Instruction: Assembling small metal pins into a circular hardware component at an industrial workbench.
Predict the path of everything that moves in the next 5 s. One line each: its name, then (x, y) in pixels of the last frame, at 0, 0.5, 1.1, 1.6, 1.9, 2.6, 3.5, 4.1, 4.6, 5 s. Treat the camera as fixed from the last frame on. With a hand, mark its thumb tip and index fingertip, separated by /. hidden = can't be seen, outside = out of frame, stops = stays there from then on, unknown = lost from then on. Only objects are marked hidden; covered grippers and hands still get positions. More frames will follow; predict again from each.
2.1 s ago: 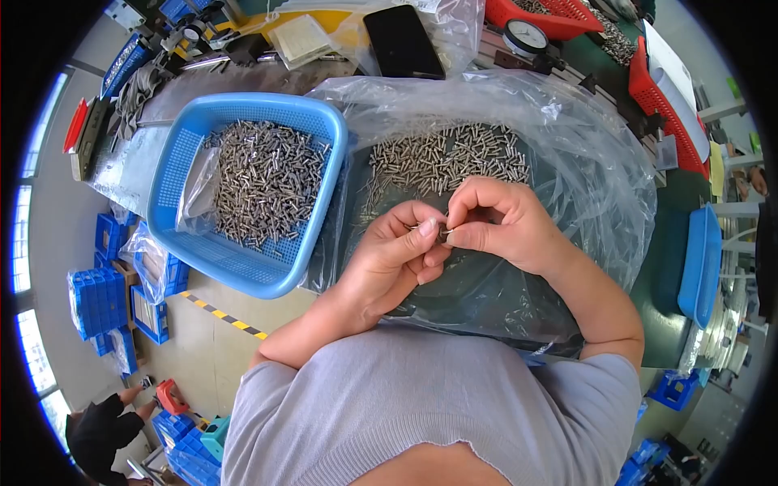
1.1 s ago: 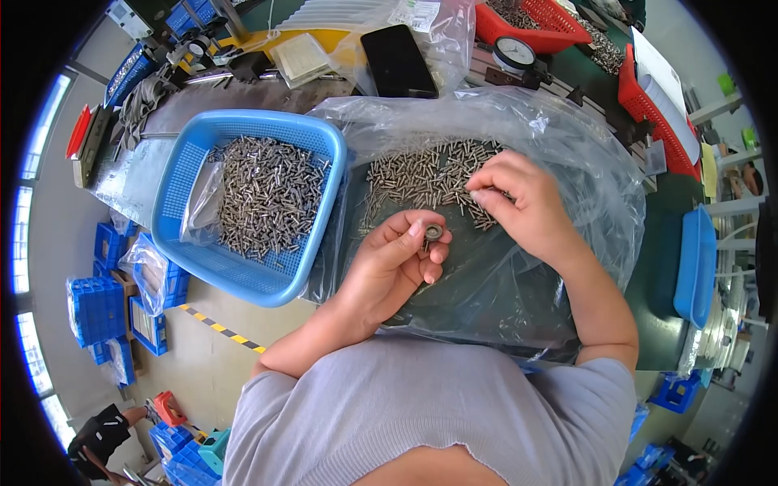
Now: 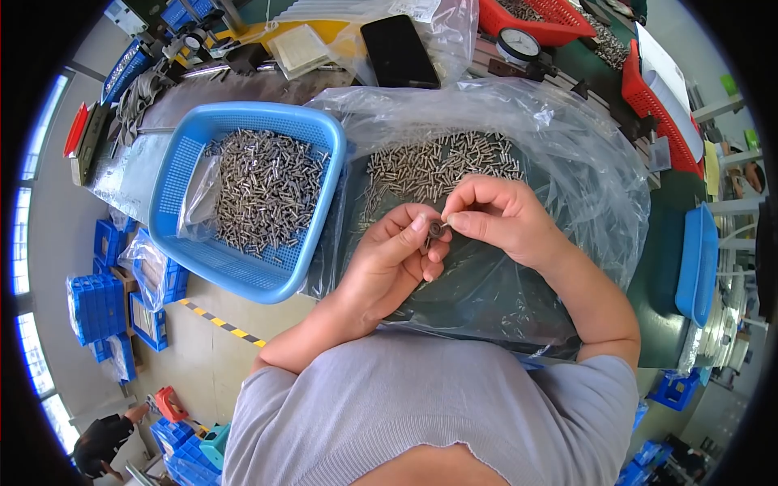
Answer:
small round metal ring gauge: (435, 230) (439, 229) (420, 220) (423, 221) (431, 226) (437, 230) (431, 227) (430, 234) (435, 234) (431, 222)
small metal pin: hidden hidden hidden (450, 208) (441, 227) hidden hidden hidden hidden hidden
small metal pin: hidden hidden hidden hidden hidden hidden (442, 216) (430, 236) hidden hidden
left hand: (419, 213)/(436, 220) (423, 219)/(436, 227) (401, 209)/(425, 213) (406, 212)/(427, 215) (416, 217)/(432, 219) stops
right hand: (458, 218)/(452, 216) (446, 233)/(447, 218) (453, 205)/(441, 188) (463, 207)/(463, 199) (452, 221)/(451, 219) (452, 233)/(451, 216) (453, 218)/(455, 210) (443, 228)/(446, 220) (443, 239)/(447, 219) (467, 201)/(467, 189)

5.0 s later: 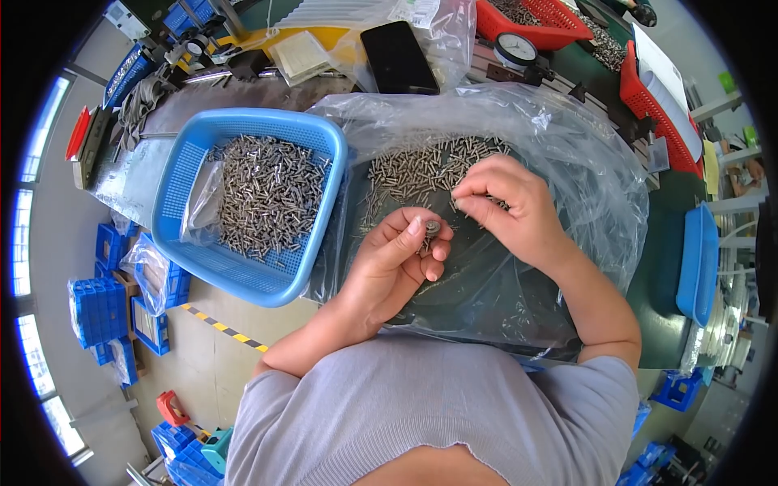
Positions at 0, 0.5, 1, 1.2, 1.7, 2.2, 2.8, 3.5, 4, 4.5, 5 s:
small metal pin: hidden hidden hidden hidden hidden hidden (452, 208) (441, 235) hidden hidden hidden
right hand: (467, 206)/(466, 194) (464, 207)/(467, 199) (451, 223)/(458, 216) (449, 225)/(456, 217) (445, 230)/(442, 224) (450, 242)/(450, 228) (466, 210)/(467, 200) (447, 243)/(454, 229) (452, 242)/(455, 227) (467, 217)/(465, 207) (458, 216)/(467, 212)

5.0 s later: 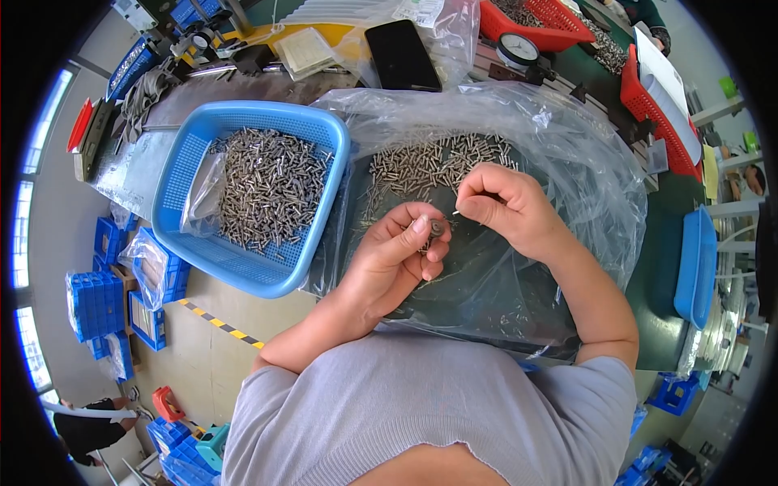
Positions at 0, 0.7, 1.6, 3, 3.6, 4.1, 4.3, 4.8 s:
small round metal ring gauge: (435, 228) hidden (425, 228) (419, 237) (417, 235) (419, 232) (417, 229) hidden
left hand: (423, 214)/(438, 217) (418, 222)/(432, 232) (412, 223)/(428, 219) (411, 224)/(429, 218) (409, 219)/(423, 215) (410, 225)/(425, 217) (406, 215)/(424, 208) (379, 196)/(402, 185)
right hand: (460, 209)/(469, 206) (431, 247)/(436, 227) (454, 210)/(461, 204) (435, 243)/(441, 233) (436, 234)/(442, 227) (434, 241)/(440, 229) (432, 225)/(440, 215) (415, 223)/(422, 210)

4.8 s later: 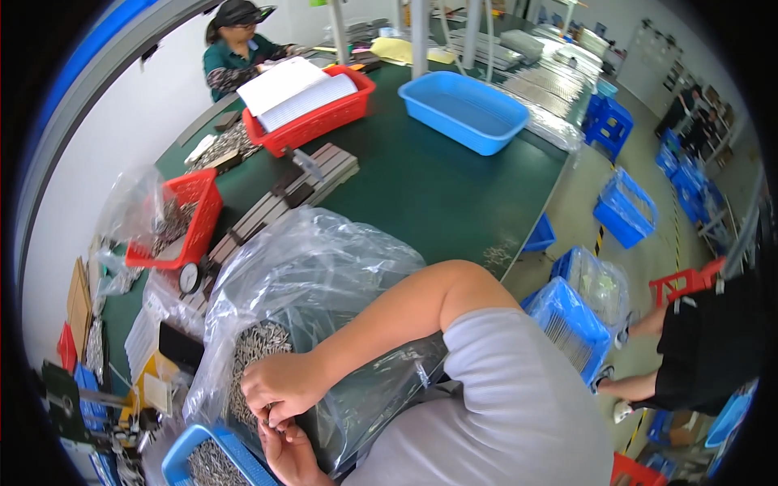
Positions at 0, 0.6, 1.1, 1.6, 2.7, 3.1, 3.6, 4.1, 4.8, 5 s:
left hand: (259, 427)/(261, 408) (233, 431)/(234, 413) (220, 463)/(229, 451) (219, 463)/(225, 454) (207, 469)/(210, 464) outside (257, 423)/(263, 406) (262, 424)/(265, 407) (263, 429)/(264, 408) (260, 430)/(260, 410)
right hand: (277, 423)/(271, 414) (250, 409)/(240, 397) (271, 418)/(268, 410) (270, 416)/(268, 408) (267, 418)/(263, 412) (268, 415)/(266, 409) (283, 386)/(279, 375) (275, 393)/(272, 384) (251, 395)/(249, 392) (253, 398)/(255, 399)

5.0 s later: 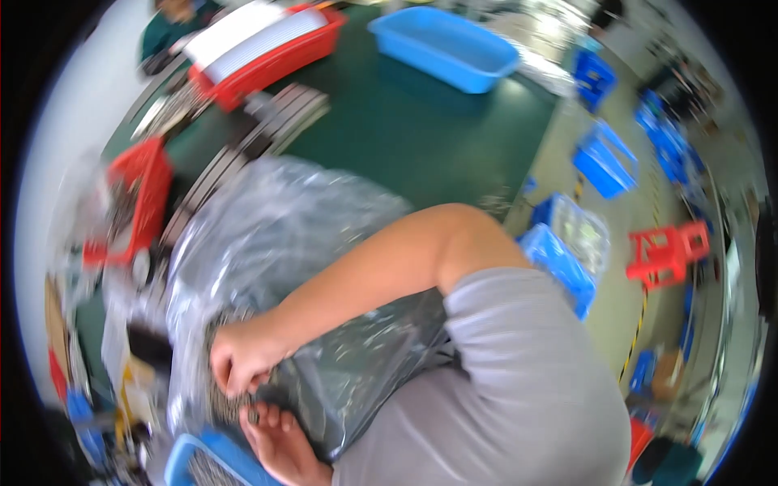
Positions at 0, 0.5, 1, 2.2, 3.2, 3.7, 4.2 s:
left hand: (250, 429)/(245, 405) (254, 417)/(257, 405) (256, 415)/(261, 403) (252, 423)/(254, 414) (264, 424)/(275, 411) (256, 418)/(261, 406) (256, 420)/(260, 408)
right hand: (234, 395)/(237, 394) (247, 389)/(253, 384) (263, 402)/(265, 397) (280, 366)/(268, 365) (284, 419)/(269, 409) (255, 372)/(239, 373) (267, 377)/(251, 377)

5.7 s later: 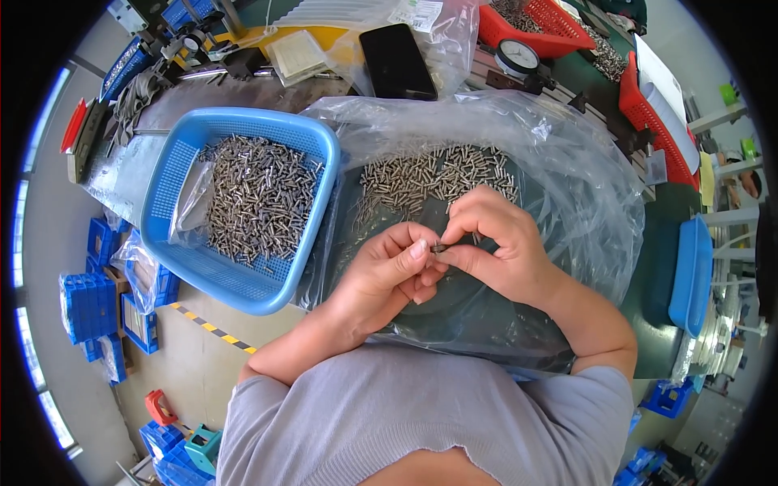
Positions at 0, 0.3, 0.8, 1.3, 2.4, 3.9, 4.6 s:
left hand: (424, 239)/(437, 245) (415, 233)/(431, 232) (414, 233)/(430, 231) (413, 236)/(425, 230) (432, 233)/(443, 241) (415, 267)/(428, 253) (426, 241)/(440, 236)
right hand: (447, 255)/(450, 236) (467, 207)/(470, 197) (453, 222)/(454, 211) (450, 230)/(452, 220) (456, 242)/(461, 231) (506, 199)/(504, 180) (482, 224)/(475, 201)

